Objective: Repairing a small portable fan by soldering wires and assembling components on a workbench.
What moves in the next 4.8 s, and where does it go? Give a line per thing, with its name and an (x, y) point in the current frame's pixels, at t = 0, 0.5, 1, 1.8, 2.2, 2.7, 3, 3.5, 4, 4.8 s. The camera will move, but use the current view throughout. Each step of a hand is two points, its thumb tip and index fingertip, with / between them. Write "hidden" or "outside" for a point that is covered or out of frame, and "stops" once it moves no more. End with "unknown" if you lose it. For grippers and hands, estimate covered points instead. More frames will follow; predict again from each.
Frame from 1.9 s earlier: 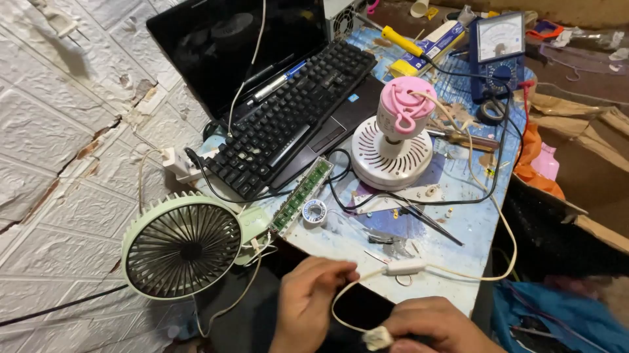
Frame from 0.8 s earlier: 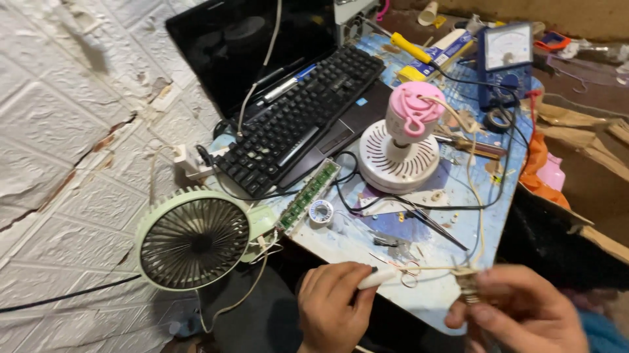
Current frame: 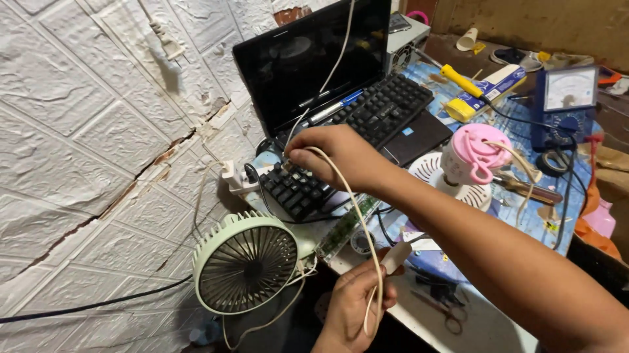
white cord with inline switch: (395, 258) (382, 244) (384, 240) (386, 243) (386, 244) (383, 245) (383, 244) (378, 242) stops
cream power plug: (289, 155) (273, 150) (267, 153) (265, 161) (263, 166) (258, 165) (263, 161) (262, 166) (262, 171) (268, 172)
left hand: (385, 267)/(395, 258) (369, 254)/(369, 238) (368, 247)/(378, 229) (370, 252)/(377, 235) (375, 255)/(379, 243) (373, 256)/(377, 242) (371, 255)/(377, 241) (367, 250)/(372, 239) (369, 253)/(374, 240) (367, 258)/(371, 244)
right hand: (292, 153)/(288, 159) (268, 149)/(265, 152) (263, 153)/(263, 154) (264, 160)/(262, 162) (262, 162)/(258, 164) (263, 163)/(255, 166) (264, 159)/(258, 161) (268, 163)/(256, 166) (262, 170)/(263, 173) (301, 150)/(290, 154)

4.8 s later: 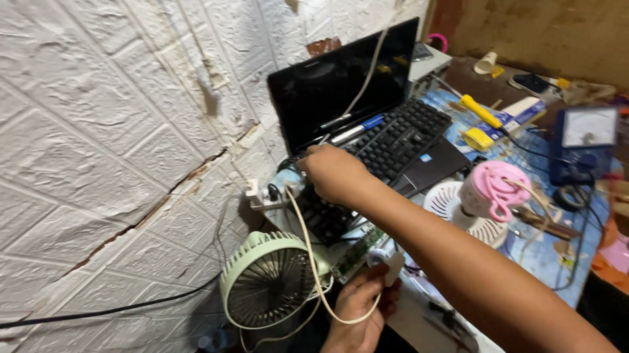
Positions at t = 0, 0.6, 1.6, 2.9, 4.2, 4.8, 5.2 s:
pink and white fan motor: (480, 204) (480, 204) (608, 189) outside outside (628, 199) (623, 200)
white cord with inline switch: (393, 268) (401, 270) (405, 254) (405, 270) (413, 277) (420, 279) (423, 280)
left hand: (382, 282)/(387, 268) (396, 287)/(396, 261) (396, 270)/(415, 247) (405, 266)/(416, 257) (417, 277)/(430, 262) (419, 277)/(434, 262) (422, 281)/(433, 262)
right hand: (324, 174)/(313, 177) (509, 246)/(487, 149) outside outside outside outside outside

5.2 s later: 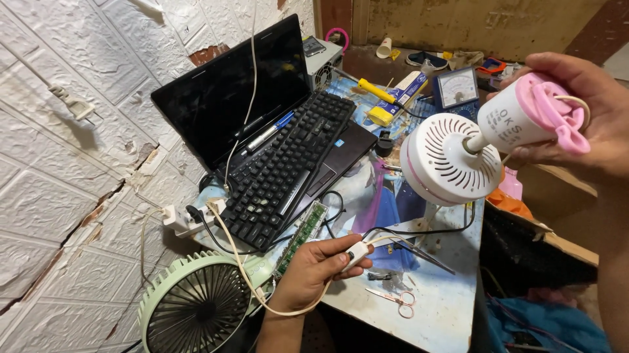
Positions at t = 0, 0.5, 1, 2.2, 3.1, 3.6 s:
pink and white fan motor: (477, 142) (468, 146) (463, 148) (437, 148) (449, 139) (446, 141)
white cord with inline switch: (355, 256) (354, 255) (354, 253) (350, 266) (333, 291) (333, 291)
left hand: (350, 258)/(358, 237) (351, 254)/(359, 237) (352, 254)/(358, 237) (348, 265)/(358, 249) (287, 259)/(294, 246) (275, 300)/(281, 278)
right hand: (516, 167)/(532, 64) (509, 167)/(515, 68) (502, 166)/(504, 62) (463, 140)/(464, 81) (481, 133)/(489, 69) (479, 138)/(487, 72)

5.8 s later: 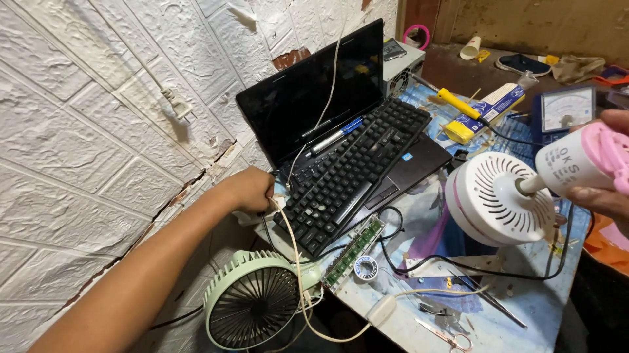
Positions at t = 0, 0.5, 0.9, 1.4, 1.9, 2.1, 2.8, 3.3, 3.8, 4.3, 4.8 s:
pink and white fan motor: (531, 184) (521, 183) (522, 181) (522, 181) (529, 180) (527, 180) (532, 183) (554, 180) (560, 173) (567, 170) (606, 138)
right hand: (572, 190)/(607, 119) (559, 193)/(591, 117) (557, 193)/(590, 114) (555, 192)/(591, 114) (563, 191)/(602, 113) (564, 192)/(602, 114) (579, 194)/(609, 116) (626, 190)/outside outside outside outside

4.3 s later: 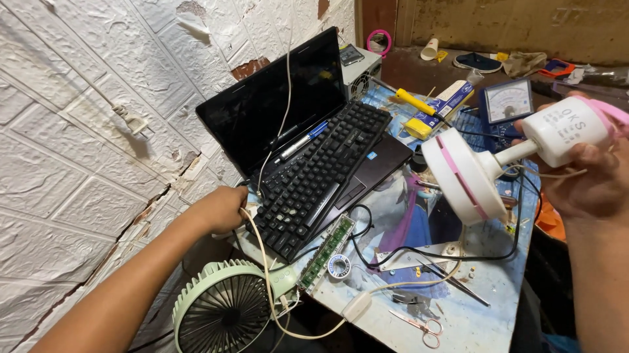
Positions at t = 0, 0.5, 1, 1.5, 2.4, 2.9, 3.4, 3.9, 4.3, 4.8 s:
pink and white fan motor: (506, 157) (537, 125) (511, 132) (514, 133) (510, 146) (509, 153) (517, 163) (533, 161) (539, 161) (545, 161)
white cord with inline switch: (357, 307) (357, 307) (357, 307) (357, 307) (357, 307) (357, 307) (361, 313) (384, 293) (389, 289) (400, 296)
left hand: (238, 213)/(241, 210) (239, 216)/(237, 213) (239, 213)/(244, 212) (236, 213)/(238, 214) (245, 217)/(246, 196) (355, 342)/(357, 325) (353, 319)/(356, 296) (382, 303)/(383, 285) (391, 297)/(386, 279) (403, 305)/(406, 296)
right hand: (575, 152)/(571, 97) (605, 111)/(590, 100) (576, 116)/(572, 105) (581, 117)/(577, 104) (583, 133)/(591, 109) (577, 141)/(577, 119) (590, 154)/(588, 124) (616, 153)/(608, 122) (622, 153)/(618, 122) (626, 155)/(617, 123)

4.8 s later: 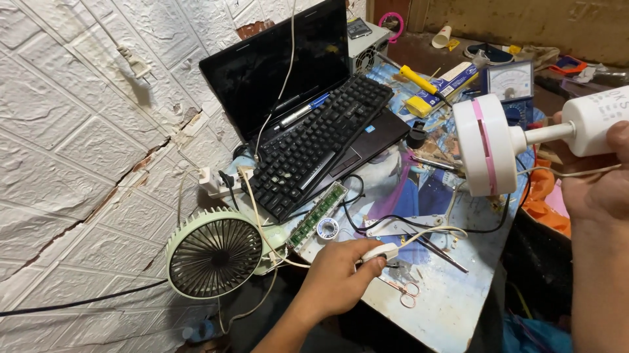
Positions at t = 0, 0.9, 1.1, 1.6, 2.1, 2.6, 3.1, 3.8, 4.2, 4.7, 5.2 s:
pink and white fan motor: (535, 136) (534, 136) (520, 137) (428, 166) (407, 167) stops
white cord with inline switch: (380, 253) (371, 253) (370, 262) (361, 270) (353, 268) stops
left hand: (382, 260)/(387, 254) (373, 260)/(376, 246) (372, 272)/(371, 258) (358, 283)/(357, 260) (336, 297)/(334, 288) (262, 263)/(262, 256) (240, 174)/(238, 160) (228, 172)/(223, 180) (227, 174)/(228, 181) (239, 173)/(233, 177) (235, 171)/(234, 173)
right hand: (611, 129)/(610, 103) (615, 127)/(613, 101) (596, 129)/(591, 96) (435, 162)/(455, 105) (403, 168)/(419, 113) (402, 170)/(411, 112) (419, 178)/(431, 107) (477, 219)/(493, 143) (472, 225)/(487, 148) (476, 232)/(491, 155) (499, 242)/(521, 176)

